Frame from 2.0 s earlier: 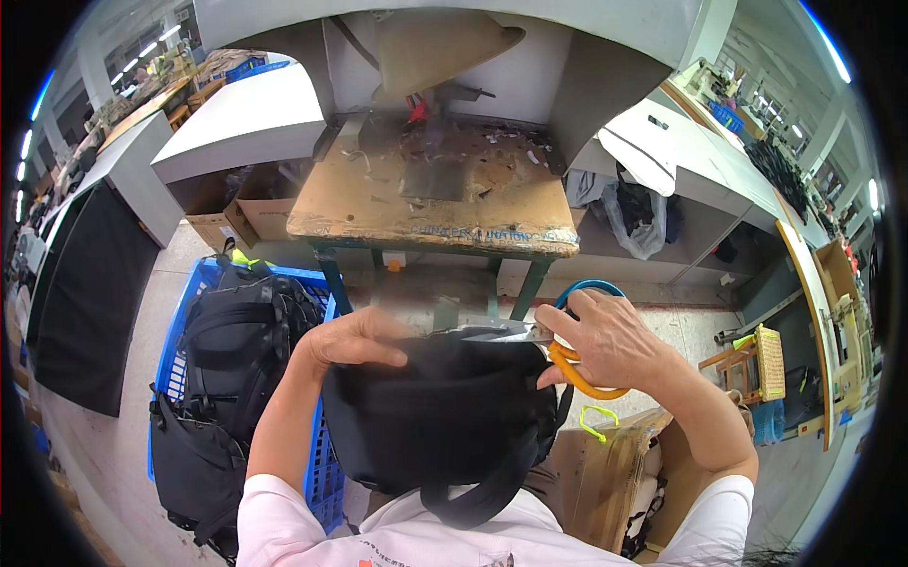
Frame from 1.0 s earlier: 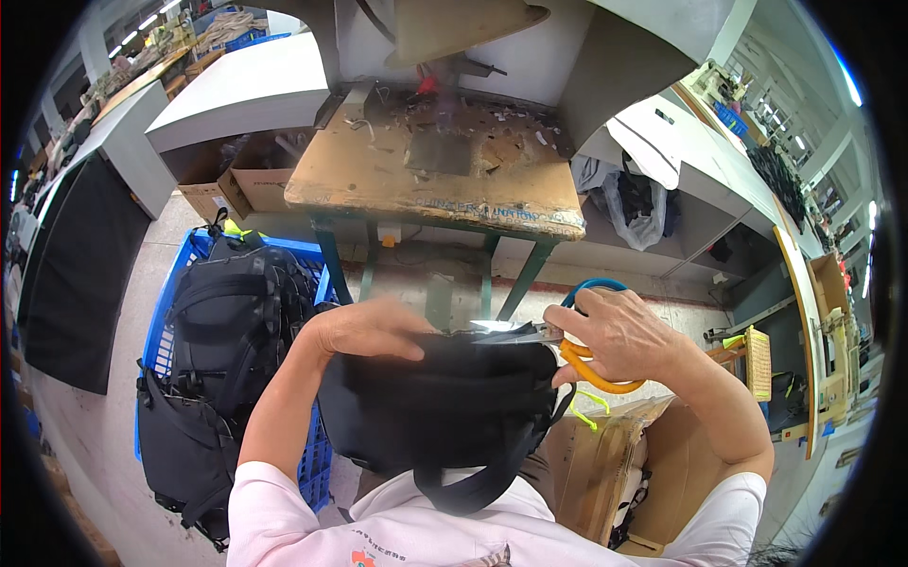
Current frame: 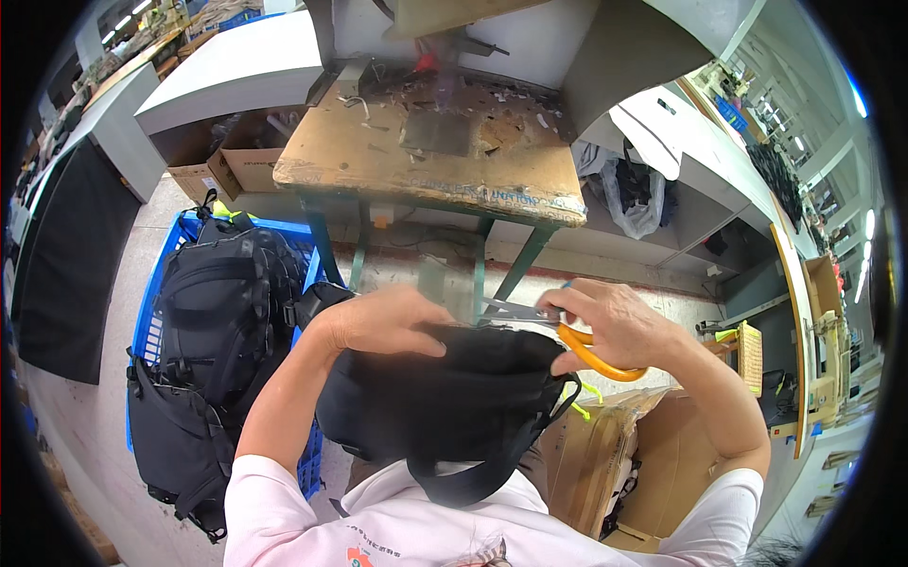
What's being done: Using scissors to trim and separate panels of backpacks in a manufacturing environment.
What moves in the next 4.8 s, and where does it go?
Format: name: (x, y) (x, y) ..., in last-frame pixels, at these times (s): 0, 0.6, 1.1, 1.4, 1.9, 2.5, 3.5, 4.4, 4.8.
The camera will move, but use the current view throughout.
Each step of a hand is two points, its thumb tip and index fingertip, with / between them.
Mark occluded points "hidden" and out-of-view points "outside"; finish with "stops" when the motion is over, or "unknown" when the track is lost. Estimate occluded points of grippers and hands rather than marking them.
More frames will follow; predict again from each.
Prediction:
scissors with orange and blue handles: (559, 325) (545, 333) (583, 357) (583, 367) (567, 362) (552, 361) (531, 361) (530, 368) (505, 355)
left hand: (438, 354)/(458, 331) (341, 343)/(343, 303) (348, 324)/(349, 301) (351, 319)/(350, 298) (338, 317)/(334, 298) (333, 324)/(329, 304) (330, 333)/(325, 311) (338, 336)/(331, 313) (359, 345)/(351, 317)
right hand: (553, 374)/(553, 308) (531, 363)/(520, 330) (576, 419)/(569, 342) (581, 426)/(572, 354) (560, 411)/(571, 358) (545, 415)/(553, 351) (525, 404)/(540, 348) (523, 409)/(528, 359) (501, 412)/(503, 341)

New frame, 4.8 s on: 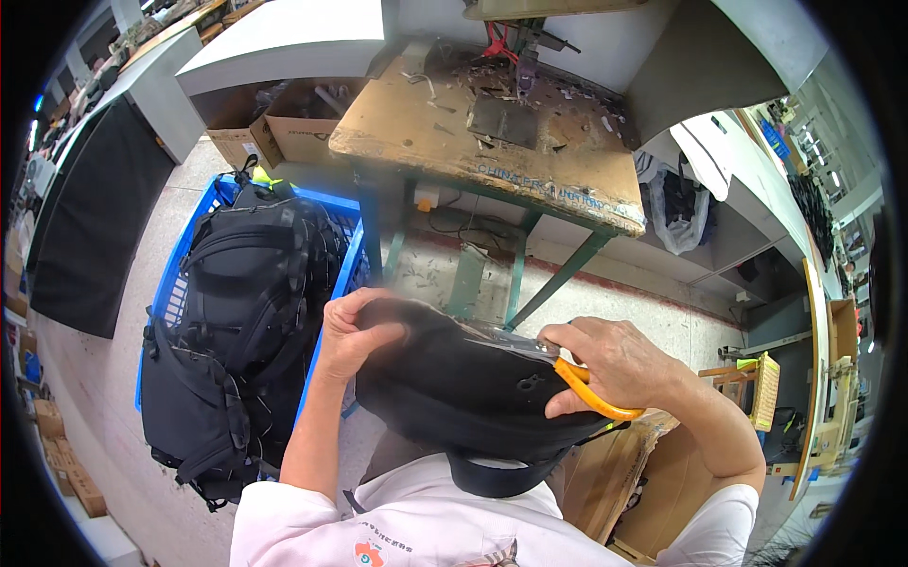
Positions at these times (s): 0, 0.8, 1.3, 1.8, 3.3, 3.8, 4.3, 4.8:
scissors with orange and blue handles: (558, 360) (531, 355) (525, 357) (518, 356) (554, 229) (535, 159) (538, 162) (573, 202)
black backpack panel with beige lining: (475, 394) (483, 398) (481, 398) (480, 401) (379, 216) (369, 120) (379, 113) (400, 247)
left hand: (402, 333)/(398, 303) (436, 354)/(433, 320) (439, 354)/(434, 321) (441, 351)/(435, 319) (257, 118)/(263, 103) (298, 11)/(299, 1) outside (252, 196)/(255, 178)
right hand: (548, 419)/(554, 345) (519, 407)/(528, 355) (510, 401)/(520, 355) (501, 400)/(512, 351) (519, 254)/(529, 220) (499, 159)/(502, 151) (500, 158)/(509, 151) (540, 242)/(542, 192)

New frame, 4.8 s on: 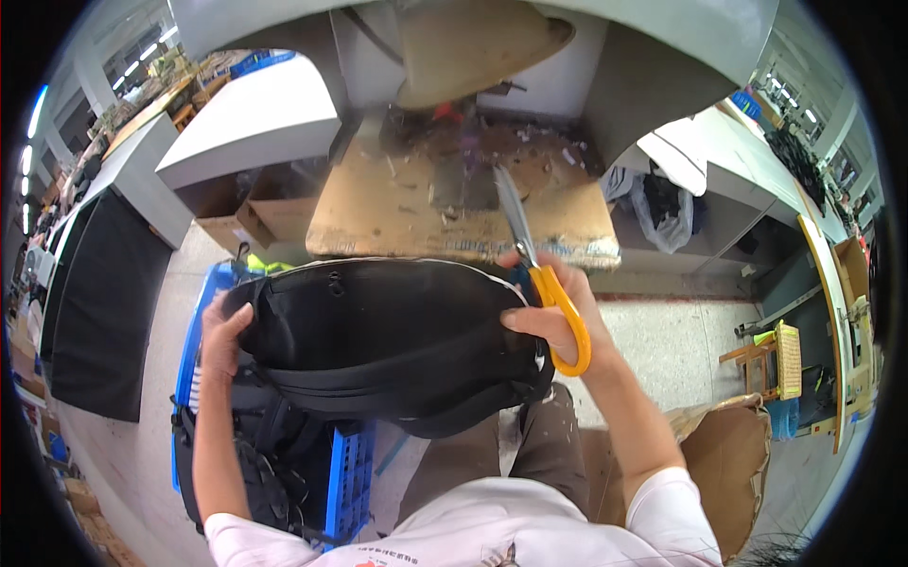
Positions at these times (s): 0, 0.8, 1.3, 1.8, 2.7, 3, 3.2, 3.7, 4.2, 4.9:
scissors with orange and blue handles: (538, 272) (428, 403) (542, 366) (569, 269) (554, 245) (554, 238) (531, 275) (517, 284) (460, 432) (517, 310)
black backpack panel with beige lining: (390, 340) (383, 404) (434, 389) (425, 311) (421, 298) (422, 296) (432, 332) (315, 423) (243, 431) (311, 299)
left hand: (253, 305)/(252, 286) (440, 480)/(420, 476) (310, 335)/(321, 324) (287, 264)/(282, 251) (283, 245)/(279, 233) (283, 243)/(280, 231) (299, 295)/(263, 250) (252, 456)/(243, 438) (154, 471)/(146, 448) (223, 373)/(221, 345)
right hand: (512, 318)/(508, 269) (412, 442)/(415, 384) (526, 407)/(498, 351) (549, 304)/(538, 260) (540, 281)/(526, 245) (540, 272)/(522, 236) (516, 323)/(489, 268) (469, 332)/(462, 268) (452, 473)/(432, 419) (479, 333)/(493, 299)

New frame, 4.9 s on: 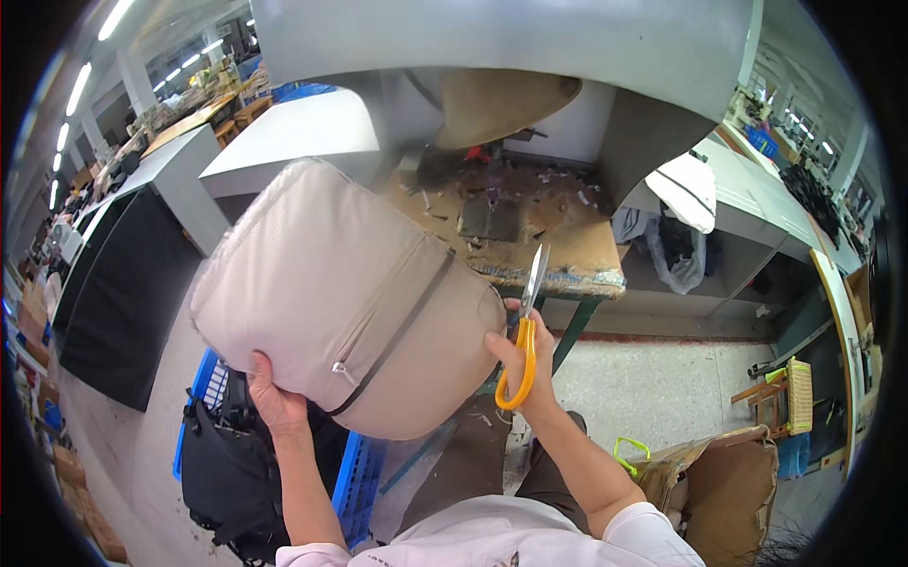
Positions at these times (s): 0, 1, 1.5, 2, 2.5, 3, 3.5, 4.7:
scissors with orange and blue handles: (525, 322) (561, 265) (573, 268) (584, 285) (470, 432) (480, 439) (496, 438) (508, 421)
black backpack panel with beige lining: (345, 298) (398, 269) (408, 272) (418, 278) (392, 379) (404, 436) (411, 437) (432, 434)
left hand: (253, 355)/(253, 332) (313, 302)/(316, 285) (322, 302)/(327, 285) (340, 315)/(343, 298) (365, 407)/(377, 390) (406, 452)/(379, 430) (407, 449)/(407, 439) (424, 439)/(425, 430)
right hand: (490, 340)/(505, 311) (531, 282)/(542, 257) (541, 286)/(554, 259) (555, 301)/(567, 274) (456, 434)/(435, 398) (461, 460)/(443, 417) (477, 461)/(463, 415) (488, 453)/(477, 405)

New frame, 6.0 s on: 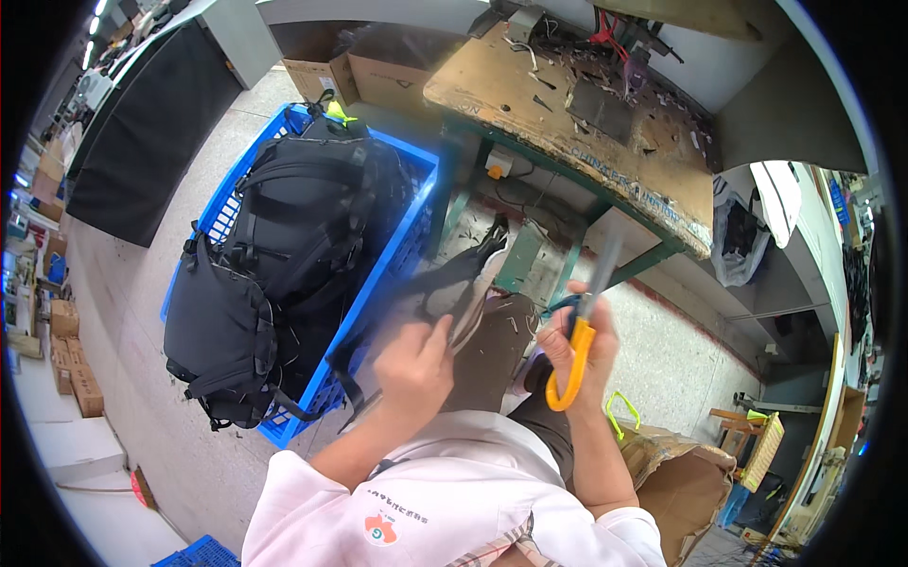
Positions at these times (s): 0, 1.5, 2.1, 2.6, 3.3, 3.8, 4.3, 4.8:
scissors with orange and blue handles: (582, 322) (550, 319) (594, 264) (562, 289) (631, 265) (614, 279) (643, 244) (631, 167)
black backpack panel with beige lining: (426, 305) (477, 313) (446, 300) (443, 285) (534, 290) (537, 258) (545, 229) (527, 187)
left hand: (441, 348)/(448, 322) (498, 364)/(502, 330) (450, 126)/(435, 134) (421, 115)/(411, 126) (558, 213)/(570, 198) (571, 171)/(567, 172) (474, 134)/(485, 117) (450, 86)/(443, 85)
right hand: (535, 333)/(572, 290) (519, 335)/(541, 298) (547, 294)/(555, 229) (520, 304)/(558, 257) (587, 306)/(605, 239) (583, 297)/(620, 255) (606, 264)/(626, 230) (607, 185)/(618, 174)

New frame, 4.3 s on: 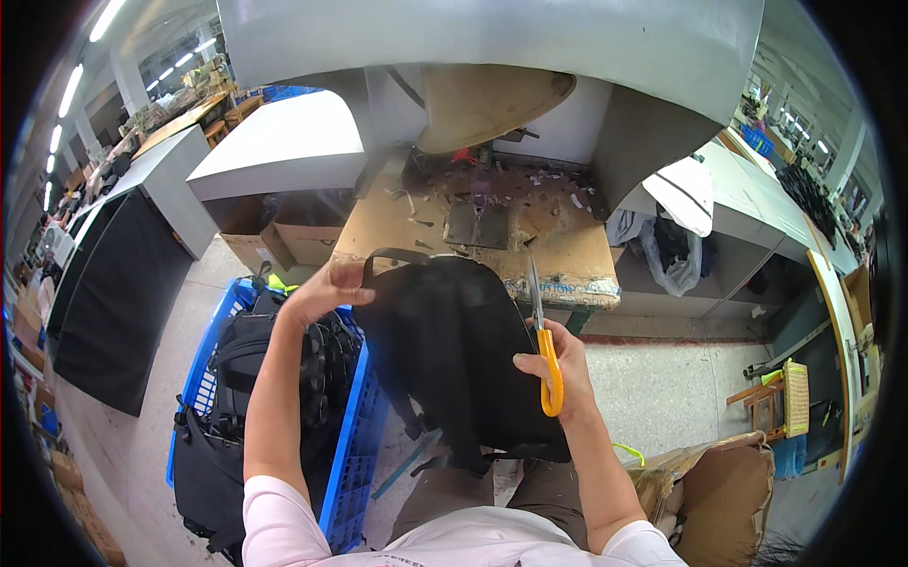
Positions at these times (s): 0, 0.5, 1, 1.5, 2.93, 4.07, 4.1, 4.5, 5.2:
scissors with orange and blue handles: (543, 330) (511, 269) (515, 249) (528, 280) (494, 358) outside outside (613, 547) (645, 530)
black backpack panel with beige lining: (454, 354) (431, 324) (432, 308) (429, 326) (339, 399) hidden hidden hidden hidden
left hand: (374, 297)/(382, 276) (347, 257)/(342, 257) (355, 230)/(345, 234) (363, 242)/(359, 240) (293, 459)/(296, 448) (324, 418)/(321, 413) (330, 424)/(327, 419) (355, 446)/(356, 441) (412, 441)/(416, 430)
right hand: (513, 363)/(527, 324) (489, 299)/(507, 277) (489, 278)/(514, 261) (504, 307)/(515, 290) (472, 385)/(484, 336) outside outside (609, 539)/(615, 547) (646, 526)/(647, 528)

